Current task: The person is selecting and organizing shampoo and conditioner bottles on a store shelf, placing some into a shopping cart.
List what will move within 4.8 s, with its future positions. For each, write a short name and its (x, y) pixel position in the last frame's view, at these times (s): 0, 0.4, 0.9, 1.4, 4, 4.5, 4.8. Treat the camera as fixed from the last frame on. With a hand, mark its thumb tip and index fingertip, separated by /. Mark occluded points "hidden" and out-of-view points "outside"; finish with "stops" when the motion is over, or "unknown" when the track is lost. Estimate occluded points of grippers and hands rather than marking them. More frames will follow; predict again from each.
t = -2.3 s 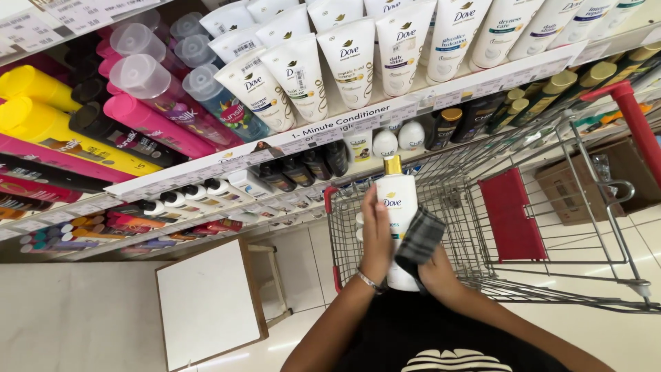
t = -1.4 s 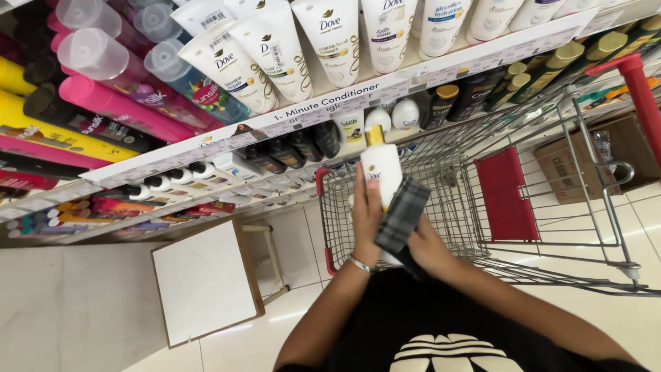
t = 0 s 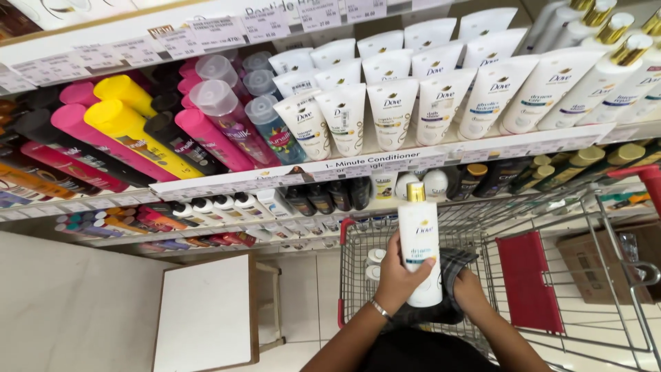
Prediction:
white Dove dryness care bottle: (420, 248) (406, 220) (454, 22) outside outside hidden hidden
dark plaid cloth: (450, 284) (428, 267) stops
left hand: (432, 262)/(408, 227) (416, 238)/(394, 201) (408, 17)/outside outside unknown
right hand: (447, 269)/(444, 267) (434, 261)/(428, 237) (408, 116)/(447, 62) (414, 39)/outside outside (405, 211)/(401, 201) (385, 284)/(387, 265)

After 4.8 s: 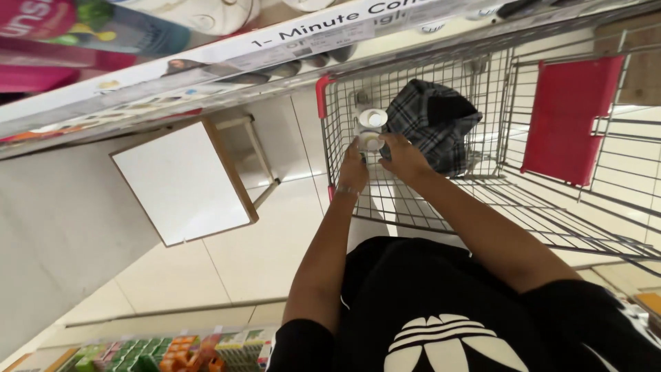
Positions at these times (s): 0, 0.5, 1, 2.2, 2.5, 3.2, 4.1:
dark plaid cloth: (434, 124) (434, 124) (432, 133) (457, 137) (469, 170) (374, 150) (399, 144)
white Dove glycolic hydration bottle: (371, 143) (374, 156) (379, 170) (400, 168) (396, 182) (390, 217) (411, 210)
left hand: (358, 164)/(356, 136) (387, 175)/(359, 140) (392, 170)/(378, 156) (387, 164)/(401, 151) (373, 170)/(415, 169) (375, 180)/(379, 143) (414, 188)/(412, 155)
right hand: (380, 161)/(381, 135) (372, 161)/(380, 150) (444, 145)/(441, 142) (495, 129)/(482, 127) (519, 197)/(494, 196) (388, 158)/(387, 111) (433, 85)/(427, 91)

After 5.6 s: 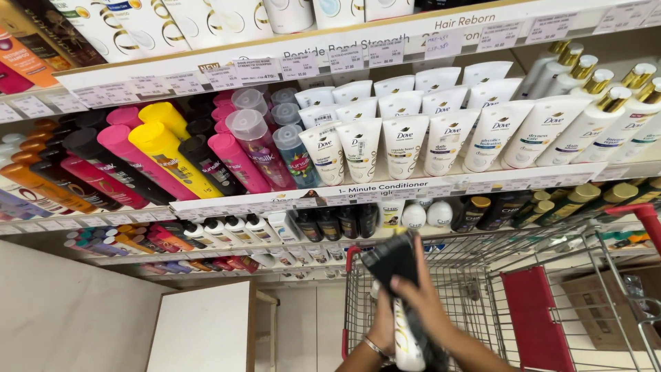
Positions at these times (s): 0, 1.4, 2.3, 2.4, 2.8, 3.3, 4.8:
dark plaid cloth: (398, 271) (427, 338) (396, 303) (410, 301) (435, 286) (410, 279) (410, 279)
white Dove glycolic hydration bottle: (406, 331) (421, 277) (372, 271) (384, 272) (419, 287) (416, 298) outside
left hand: (383, 283)/(412, 279) (442, 300)/(398, 256) (374, 272)/(378, 271) (382, 275)/(384, 268) (417, 286)/(415, 271) (404, 282)/(412, 274) outside
right hand: (398, 277)/(416, 242) (439, 289)/(421, 290) (411, 308)/(414, 281) (405, 311)/(414, 277) (433, 277)/(439, 256) (454, 285)/(452, 268) (355, 10)/outside

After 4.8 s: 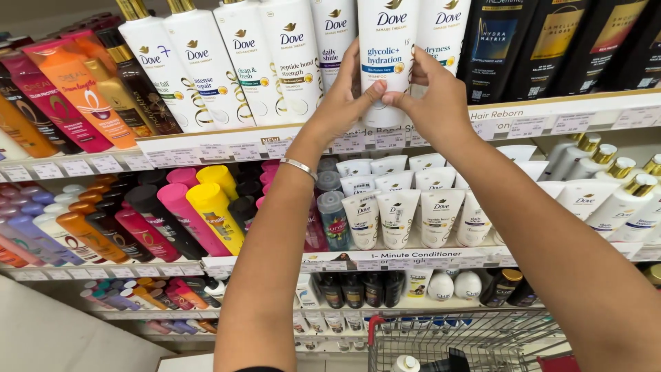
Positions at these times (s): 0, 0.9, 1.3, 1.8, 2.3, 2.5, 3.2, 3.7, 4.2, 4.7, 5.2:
white Dove glycolic hydration bottle: (387, 52) (392, 51) (388, 55) (387, 53) (388, 53) (381, 55) (386, 46) (469, 32) (532, 40) (530, 56) (516, 58)
white Dove glycolic hydration bottle: hidden hidden hidden hidden hidden hidden hidden (381, 69) (377, 62) (375, 64) (384, 40)
left hand: (385, 81)/(364, 34) (390, 77)/(371, 38) (391, 80)/(369, 43) (392, 81)/(371, 48) (395, 83)/(368, 51) (387, 90)/(364, 57) (393, 96)/(365, 54) (401, 93)/(397, 78) (394, 76)/(391, 77) (392, 79)/(363, 62) (407, 70)/(381, 44)
right hand: (385, 100)/(405, 48) (391, 94)/(425, 46) (389, 98)/(417, 44) (392, 99)/(393, 53) (376, 114)/(406, 49) (373, 116)/(399, 51) (374, 106)/(404, 40) (427, 97)/(531, 18) (460, 127)/(582, 40) (462, 155)/(562, 67) (452, 153)/(544, 71)

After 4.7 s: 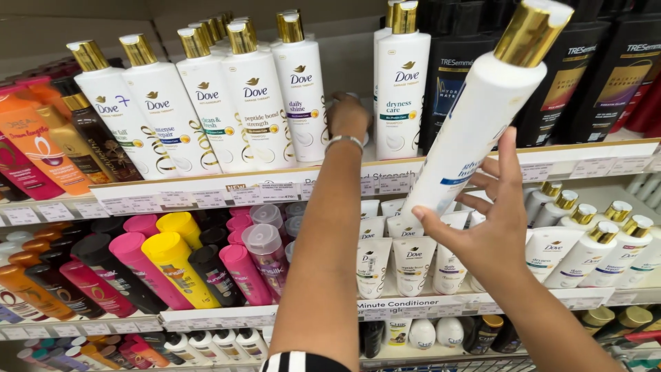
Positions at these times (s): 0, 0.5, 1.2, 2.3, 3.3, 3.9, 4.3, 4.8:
white Dove glycolic hydration bottle: (480, 124) (466, 124) (441, 148) (352, 85) (347, 119) stops
white Dove glycolic hydration bottle: outside outside outside outside outside outside (382, 343) (395, 358)
white Dove glycolic hydration bottle: (344, 99) (348, 81) (346, 73) (323, 62) hidden hidden hidden hidden
left hand: (361, 114)/(332, 97) (372, 111)/(345, 85) (377, 110)/(318, 70) (351, 136)/(328, 99) (353, 194)/(348, 168) outside outside outside
right hand: (420, 215)/(515, 133) (410, 212)/(497, 134) (396, 223)/(476, 151) (339, 150)/(381, 83) (362, 200)/(356, 167) outside outside outside

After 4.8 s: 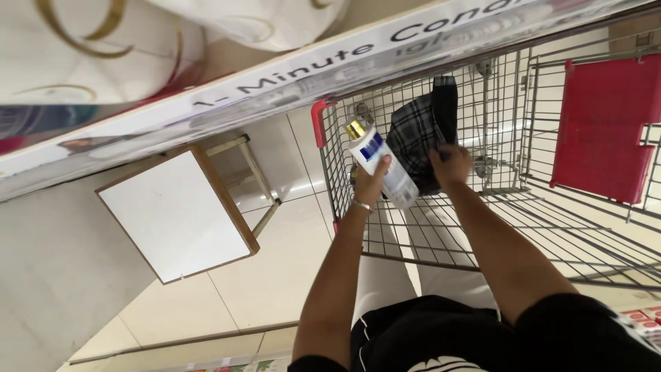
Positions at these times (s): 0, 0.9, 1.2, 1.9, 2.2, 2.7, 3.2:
dark plaid cloth: (423, 134) (458, 206) (461, 275) (458, 183) (421, 270) (419, 202) (457, 210)
white Dove glycolic hydration bottle: (382, 165) (419, 217) (417, 237) (433, 258) (439, 253) (453, 244) (433, 230)
left hand: (390, 159)/(381, 153) (402, 199)/(419, 185) (432, 236)/(402, 192) (432, 207)/(457, 183) (403, 187)/(428, 153) (417, 212)/(483, 220) (413, 196)/(418, 149)
right hand: (432, 152)/(441, 147) (431, 219)/(425, 198) (473, 192)/(426, 166) (454, 185)/(481, 161) (423, 238)/(434, 196) (487, 106)/(444, 110) (447, 148)/(442, 100)

